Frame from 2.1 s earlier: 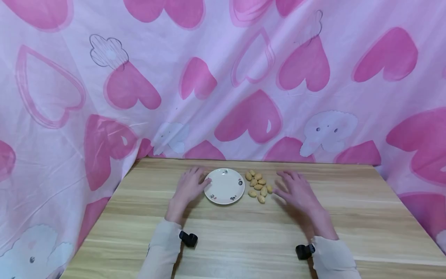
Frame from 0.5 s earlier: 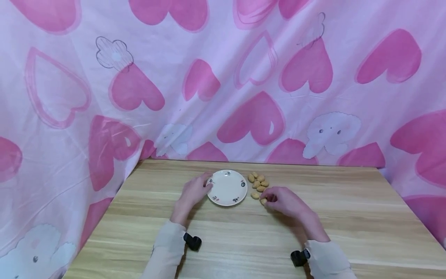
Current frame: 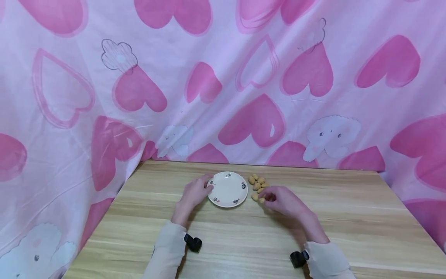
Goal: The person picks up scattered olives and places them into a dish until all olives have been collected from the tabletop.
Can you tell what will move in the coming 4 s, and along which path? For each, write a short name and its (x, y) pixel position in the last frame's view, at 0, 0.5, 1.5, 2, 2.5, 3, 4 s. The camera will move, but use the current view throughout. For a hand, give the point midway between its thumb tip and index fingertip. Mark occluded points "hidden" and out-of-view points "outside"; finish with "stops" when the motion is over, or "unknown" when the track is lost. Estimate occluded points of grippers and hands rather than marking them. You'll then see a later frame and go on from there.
tan oval olive: (261, 200) (255, 196) (235, 189) (231, 189) stops
right hand: (262, 202) (255, 198) (235, 191) (231, 191) (233, 190) (242, 190) (253, 196)

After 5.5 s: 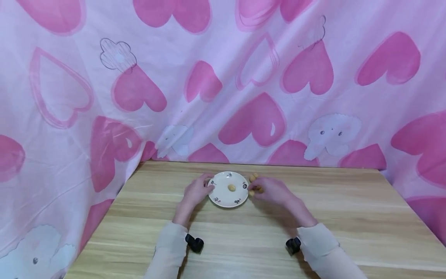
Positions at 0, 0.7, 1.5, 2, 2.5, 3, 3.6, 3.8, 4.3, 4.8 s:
tan oval olive: (252, 193) (243, 189) (236, 184) stops
right hand: (252, 195) (243, 192) (237, 185) (235, 186) (241, 185) (248, 187) (257, 191) (258, 191) (263, 193) (267, 195)

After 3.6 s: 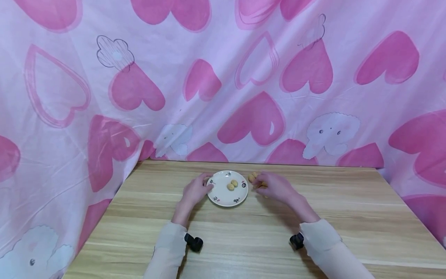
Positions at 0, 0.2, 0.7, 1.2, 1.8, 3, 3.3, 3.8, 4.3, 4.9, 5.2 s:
tan oval olive: hidden hidden (266, 193) (266, 193) (267, 193) (257, 191) (253, 190) (247, 189) (240, 189) (237, 191) (236, 191)
right hand: (256, 190) (258, 190) (262, 192) (266, 195) (268, 196) (257, 193) (253, 193) (247, 192) (240, 191) (237, 193) (236, 193)

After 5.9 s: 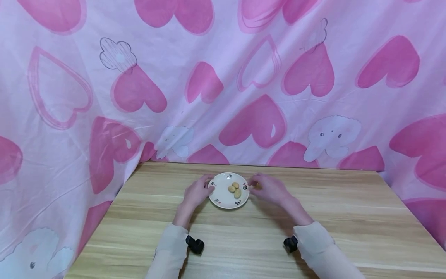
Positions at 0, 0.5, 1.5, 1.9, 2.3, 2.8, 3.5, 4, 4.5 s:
tan oval olive: hidden hidden (273, 191) (274, 192) (274, 193) (274, 194) (273, 193) (268, 191) (260, 189)
right hand: (250, 190) (260, 190) (270, 190) (274, 194) (274, 196) (275, 197) (275, 195) (269, 193) (260, 193)

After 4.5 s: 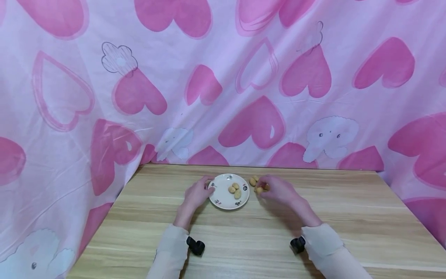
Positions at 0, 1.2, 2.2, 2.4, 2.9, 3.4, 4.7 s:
tan oval olive: (259, 190) (242, 186) stops
right hand: (259, 193) (242, 188) (261, 184) (262, 186) (263, 190) (262, 193) (257, 193)

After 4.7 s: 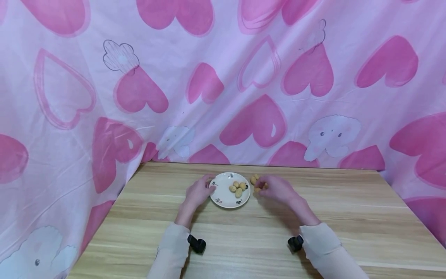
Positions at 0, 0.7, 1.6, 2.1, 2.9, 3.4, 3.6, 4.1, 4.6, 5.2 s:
tan oval olive: (257, 190) (245, 189) (236, 192) (230, 194) stops
right hand: (259, 192) (245, 191) (234, 195) (230, 197) (234, 196) (245, 192) (248, 191) (255, 190) (264, 188) (270, 188)

